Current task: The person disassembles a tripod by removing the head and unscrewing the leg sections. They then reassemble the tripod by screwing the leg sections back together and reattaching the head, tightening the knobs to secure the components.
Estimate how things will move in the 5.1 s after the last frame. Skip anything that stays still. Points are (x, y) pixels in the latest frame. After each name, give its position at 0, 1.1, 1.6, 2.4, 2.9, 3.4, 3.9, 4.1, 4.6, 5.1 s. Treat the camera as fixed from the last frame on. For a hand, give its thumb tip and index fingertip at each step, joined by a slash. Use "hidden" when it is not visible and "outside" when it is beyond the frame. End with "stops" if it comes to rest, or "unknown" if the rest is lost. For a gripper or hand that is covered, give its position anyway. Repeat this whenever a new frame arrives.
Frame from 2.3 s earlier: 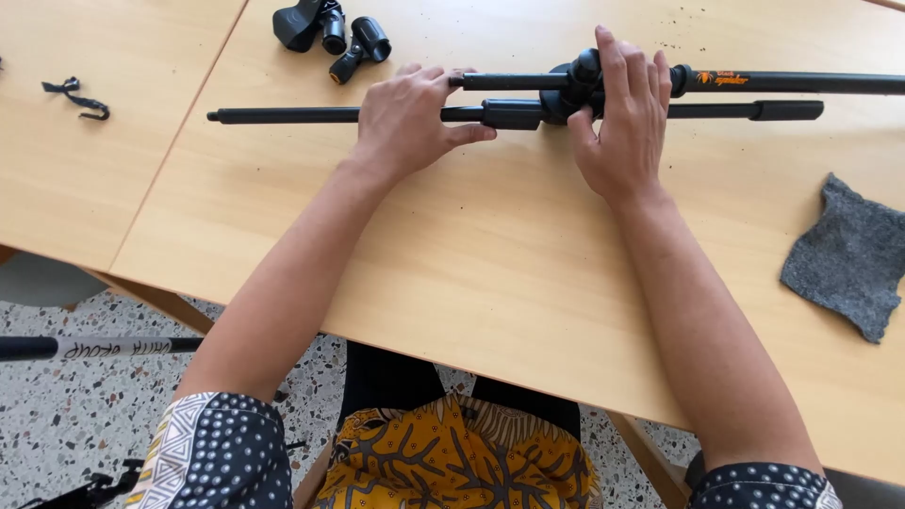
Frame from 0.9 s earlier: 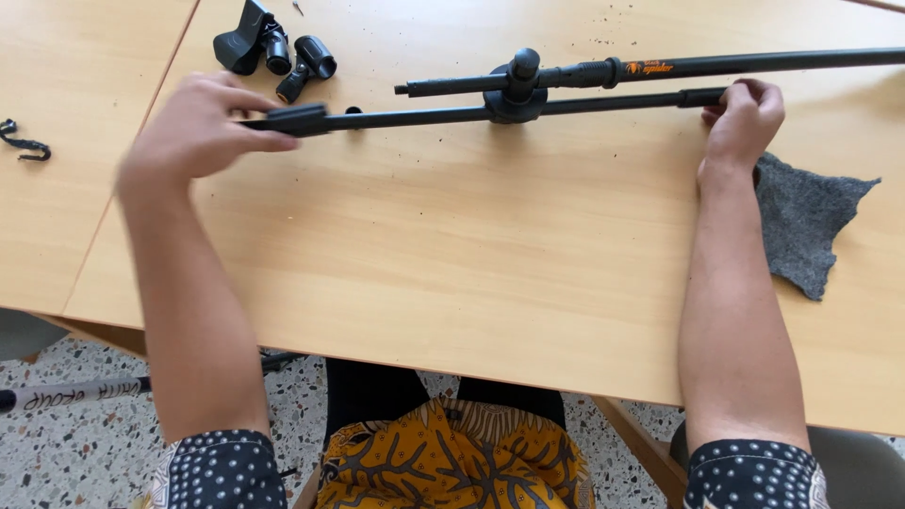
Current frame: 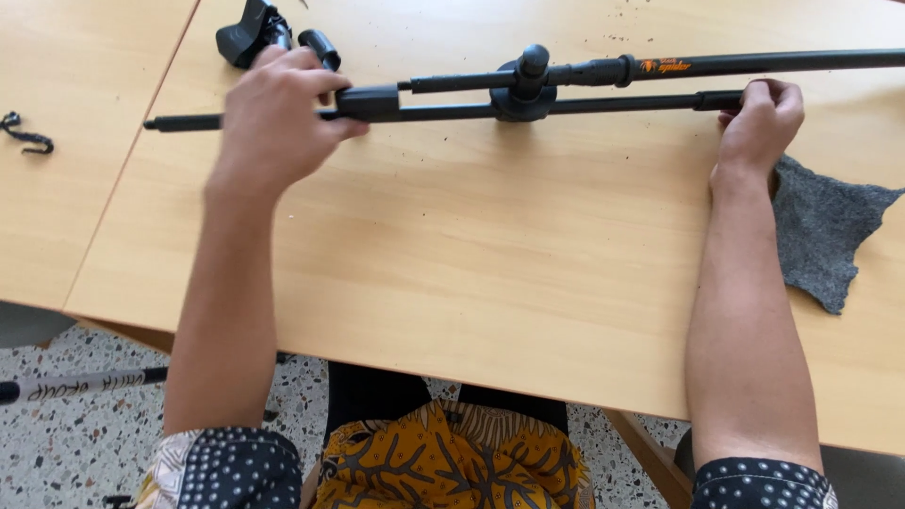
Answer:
black plastic tube sleeve: (368, 102) (485, 84) (483, 85) (355, 82) (236, 56) (366, 95) (359, 152) (357, 154) (356, 131) outside
black spring-clamp microphone holder: (249, 34) (249, 34) (249, 34) (249, 34) (249, 34) (249, 34) (259, 29) (264, 33) (244, 35) outside
left hand: (369, 128)/(347, 86) (479, 115)/(465, 49) (401, 82)/(419, 92) (343, 92)/(337, 70) (224, 60)/(212, 56) (350, 82)/(351, 68) (272, 48)/(221, 7) (271, 61)/(236, 34) (217, 47)/(232, 55) (343, 12)/(329, 18)
right hand: (756, 91)/(751, 85) (753, 93)/(747, 86) (758, 89)/(780, 86) (705, 90)/(729, 72) (703, 88)/(728, 69) (362, 134)/(379, 71) (372, 175)/(365, 135) (371, 175)/(364, 135) (360, 158)/(363, 123) (423, 23)/(445, 2)

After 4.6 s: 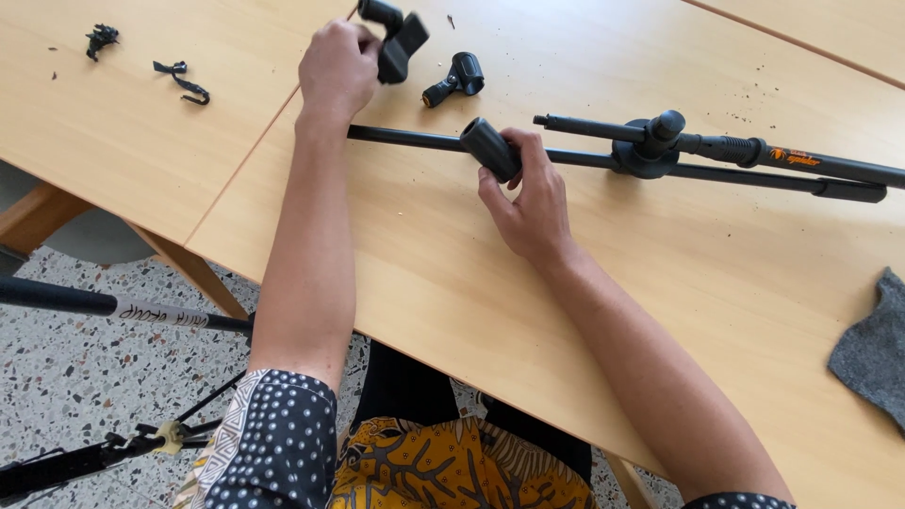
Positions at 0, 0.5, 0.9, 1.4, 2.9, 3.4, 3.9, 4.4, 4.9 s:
black plastic tube sleeve: (491, 150) (620, 47) (629, 43) (624, 45) (561, 83) (605, 82) (616, 94) (619, 97) (624, 72)
black spring-clamp microphone holder: (394, 40) (539, 36) (557, 60) (544, 59) (519, 78) (529, 75) (545, 92) (540, 125) (525, 41)
left hand: (371, 46)/(379, 54) (518, 45)/(502, 48) (567, 83)/(550, 85) (562, 69)/(510, 34) (517, 80)/(503, 68) (520, 84)/(517, 61) (554, 108)/(522, 89) (552, 133)/(550, 122) (530, 25)/(534, 51)
right hand: (485, 174)/(497, 144) (596, 72)/(616, 58) (627, 53)/(610, 72) (633, 49)/(594, 33) (548, 117)/(567, 68) (595, 116)/(611, 66) (552, 116)/(578, 71) (555, 122)/(579, 89) (590, 107)/(608, 66)

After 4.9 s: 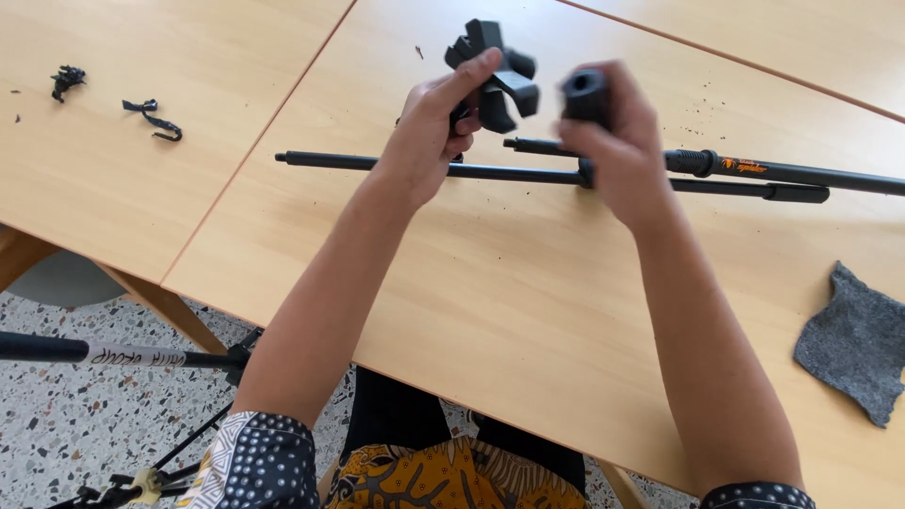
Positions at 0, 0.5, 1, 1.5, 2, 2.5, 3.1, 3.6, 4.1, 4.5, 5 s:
black plastic tube sleeve: (585, 98) (529, 119) (525, 108) (527, 119) (541, 119) (569, 126) (581, 125) (581, 125) (555, 95) (646, 65) (692, 61)
black spring-clamp microphone holder: (493, 73) (474, 69) (493, 84) (506, 81) (494, 98) (526, 113) (531, 117) (533, 117) (493, 91) (428, 63) (366, 79)
left hand: (497, 60)/(502, 81) (474, 50)/(480, 98) (499, 64)/(479, 116) (492, 67)/(499, 114) (463, 125)/(507, 64) (530, 129)/(528, 87) (541, 151)/(539, 72) (521, 120)/(532, 100) (462, 53)/(471, 82) (401, 28)/(409, 52) (346, 64)/(349, 71)
right hand: (558, 130)/(571, 93) (509, 145)/(528, 95) (515, 137)/(573, 90) (510, 140)/(539, 93) (522, 153)/(533, 93) (541, 164)/(549, 82) (541, 154)/(562, 94) (542, 157)/(562, 98) (554, 117)/(559, 77) (673, 57)/(654, 57) (702, 42)/(712, 26)

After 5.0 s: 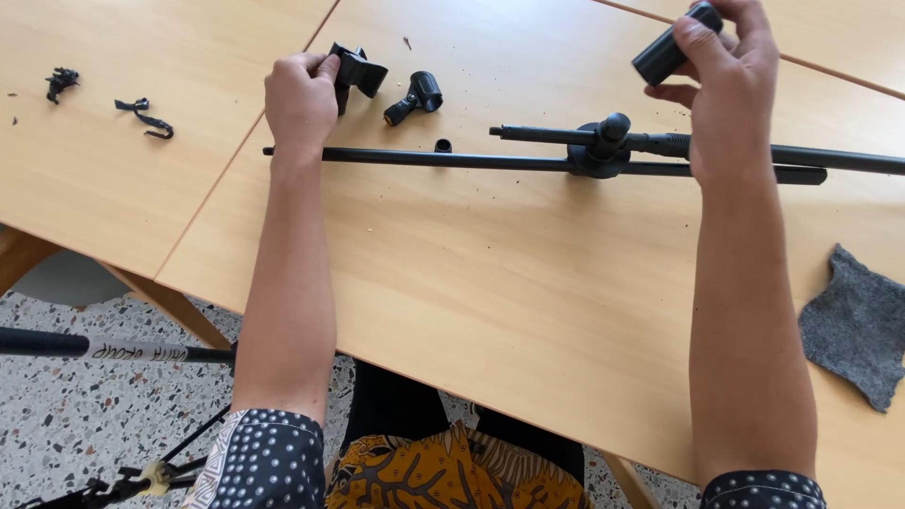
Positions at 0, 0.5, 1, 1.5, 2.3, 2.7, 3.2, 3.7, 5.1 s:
black microphone stand with boom arm: (600, 147) (600, 147) (603, 162) (588, 192) (588, 192) (588, 192) (591, 181) (578, 183) (538, 161)
black plastic tube sleeve: (676, 44) (503, 182) (493, 185) (535, 134) (532, 118) (505, 123) (527, 119) (550, 155) (423, 130)
black spring-clamp microphone holder: (353, 73) (358, 104) stops
small black ring cap: (443, 146) (443, 146) (425, 110) (405, 71) (438, 128) (465, 133) (488, 139) hidden hidden
left hand: (332, 59)/(337, 67) (330, 55)/(333, 28) (436, 144)/(432, 141) (398, 77)/(423, 65) (456, 91)/(472, 103) (489, 92)/(490, 127) (494, 107)/(518, 104) (531, 145)/(535, 138) (415, 111)/(396, 127)
right hand: (685, 24)/(695, 7) (493, 187)/(497, 161) (485, 189)/(490, 165) (521, 119)/(532, 106) (514, 125)/(539, 101) (510, 141)/(530, 91) (678, 219)/(702, 173) (654, 202)/(680, 181) (714, 188)/(727, 158)

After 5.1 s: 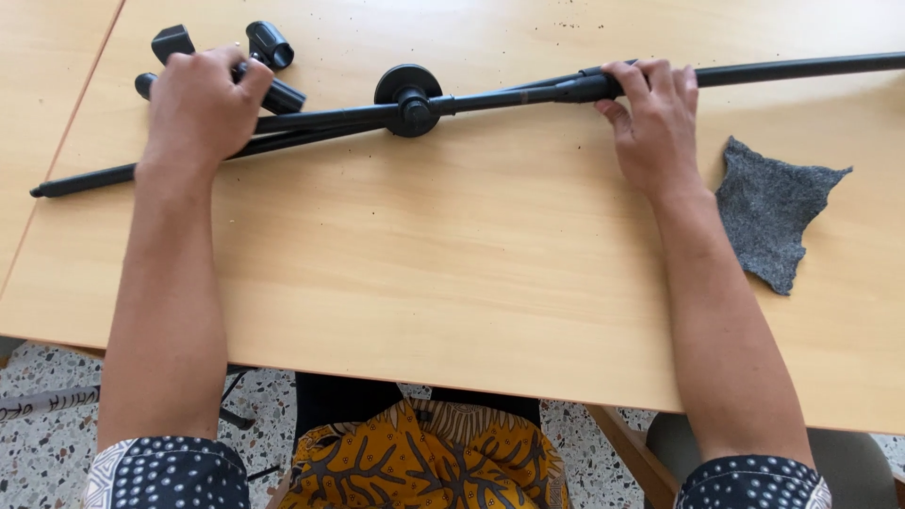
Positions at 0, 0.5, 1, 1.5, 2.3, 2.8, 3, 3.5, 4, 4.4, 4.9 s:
black microphone stand with boom arm: (410, 105) (411, 102) (414, 100) (410, 101) (397, 102) (398, 104) (400, 101) (406, 108) (357, 104) (352, 113) (310, 112)
black plastic tube sleeve: (274, 92) (369, 94) (400, 104) (365, 94) (158, 97) (150, 101) (164, 86) (427, 107) (333, 78) (381, 103) (342, 99)
left hand: (253, 70)/(242, 94) (331, 67)/(335, 64) (375, 69)/(375, 83) (346, 61)/(323, 75) (106, 65)/(107, 102) (105, 72)/(106, 78) (109, 52)/(126, 86) (418, 73)/(399, 84) (297, 41)/(304, 60) (366, 69)/(346, 84) (315, 63)/(311, 87)
right hand: (602, 100)/(608, 63) (559, 107)/(571, 77) (579, 98)/(583, 73) (602, 96)/(610, 66) (600, 95)/(612, 68) (602, 97)/(611, 66) (592, 105)/(620, 57) (579, 94)/(573, 83) (612, 92)/(633, 45) (498, 100)/(503, 87) (521, 186)/(538, 126)

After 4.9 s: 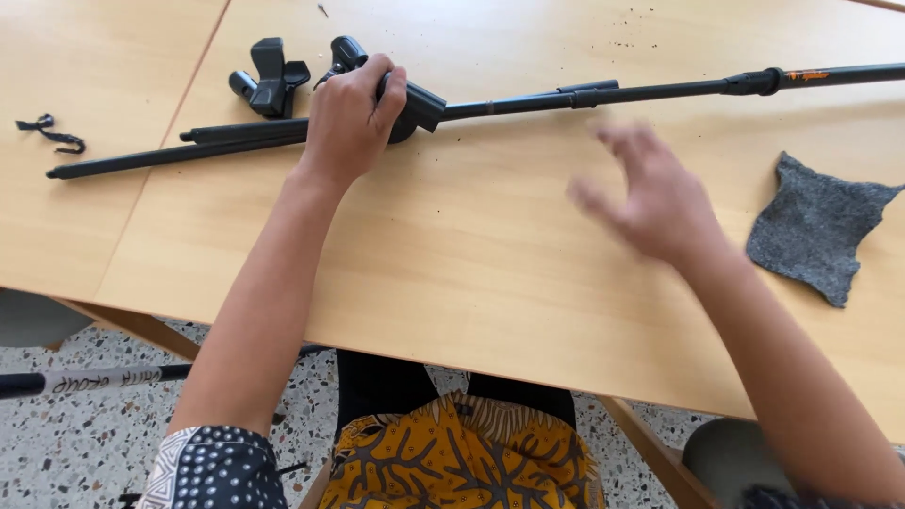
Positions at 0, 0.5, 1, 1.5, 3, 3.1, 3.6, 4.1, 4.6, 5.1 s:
black microphone stand with boom arm: (389, 115) (389, 117) (362, 120) (298, 121) (271, 118) (270, 119) (295, 116) (299, 112) (294, 109) (293, 104)
black plastic tube sleeve: (416, 105) (408, 102) (386, 107) (316, 87) (252, 83) (246, 83) (322, 98) (339, 89) (400, 91) (449, 96)
left hand: (397, 72)/(388, 93) (389, 69)/(379, 99) (365, 72)/(352, 102) (288, 51)/(294, 103) (222, 75)/(250, 75) (216, 73)/(247, 76) (314, 104)/(325, 84) (302, 100)/(309, 62) (371, 102)/(345, 76) (428, 115)/(399, 94)
right hand: (576, 187)/(592, 133) (581, 204)/(575, 187) (536, 116)/(543, 103) (604, 101)/(606, 89) (597, 80)/(595, 69) (597, 80)/(594, 69) (596, 79)/(595, 67) (597, 77)/(596, 64) (591, 79)/(593, 64) (620, 93)/(632, 45)

